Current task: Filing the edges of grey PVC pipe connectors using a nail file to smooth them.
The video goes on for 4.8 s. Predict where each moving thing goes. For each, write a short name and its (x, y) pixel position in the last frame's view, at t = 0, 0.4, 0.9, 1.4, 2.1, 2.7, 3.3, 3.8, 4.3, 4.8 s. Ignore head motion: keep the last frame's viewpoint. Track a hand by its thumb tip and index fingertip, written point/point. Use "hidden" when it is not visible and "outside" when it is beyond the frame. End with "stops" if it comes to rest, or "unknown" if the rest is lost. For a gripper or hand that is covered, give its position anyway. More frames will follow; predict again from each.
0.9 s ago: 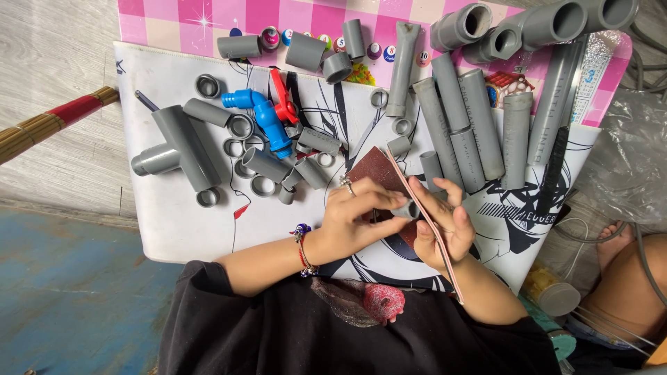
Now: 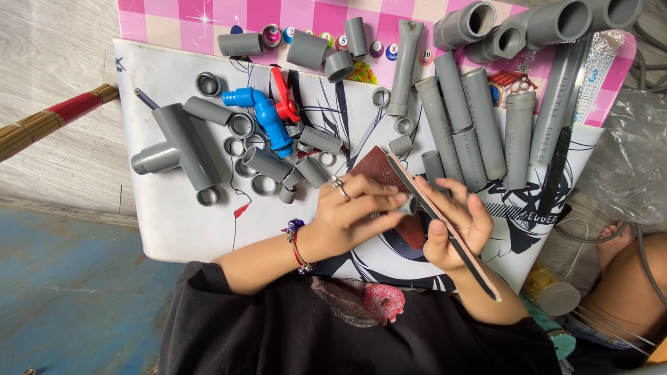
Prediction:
pink and black nail file: (443, 226) (470, 219) (492, 222) (464, 231) (472, 236) (457, 236) (440, 244) (458, 254) (459, 249) (444, 248)
left hand: (402, 206)/(398, 202) (404, 206)/(402, 201) (403, 201)/(400, 199) (401, 202)/(398, 198) (405, 205)/(400, 197) (407, 206)/(402, 194) (408, 210)/(399, 192) (405, 207)/(395, 188) (410, 212)/(401, 193) (410, 215)/(400, 199)
right hand: (439, 222)/(474, 195) (456, 211)/(485, 179) (479, 215)/(506, 185) (451, 228)/(476, 201) (458, 237)/(484, 213) (443, 240)/(457, 214) (424, 253)/(441, 224) (441, 268)/(460, 237) (441, 262)/(460, 230) (429, 260)/(446, 230)

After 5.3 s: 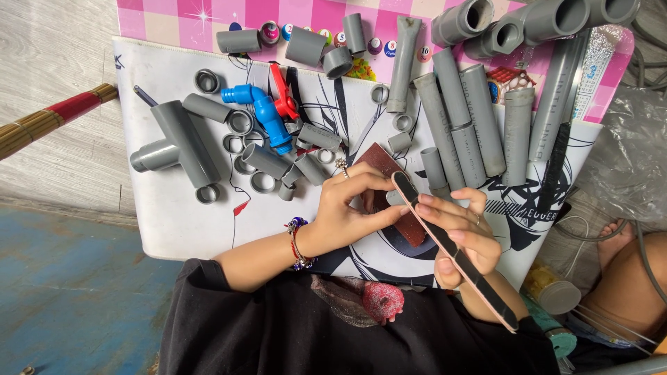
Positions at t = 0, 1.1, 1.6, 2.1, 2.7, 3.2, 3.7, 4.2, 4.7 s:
pink and black nail file: (454, 251) (451, 247) (451, 247) (449, 244) (446, 239) (446, 239) (450, 237) (454, 234) (462, 231)
left hand: (406, 208)/(395, 188) (411, 215)/(401, 199) (407, 213)/(400, 190) (401, 205)/(393, 184) (408, 214)/(398, 193) (408, 212)/(399, 197) (406, 210)/(399, 202) (409, 211)/(402, 203) (400, 206)/(391, 191)
right hand: (440, 268)/(450, 238) (436, 259)/(444, 232) (438, 257)/(441, 232) (438, 258)/(441, 231) (433, 247)/(436, 223) (434, 247)/(435, 223) (442, 245)/(441, 221) (448, 242)/(450, 219) (456, 234)/(460, 215)

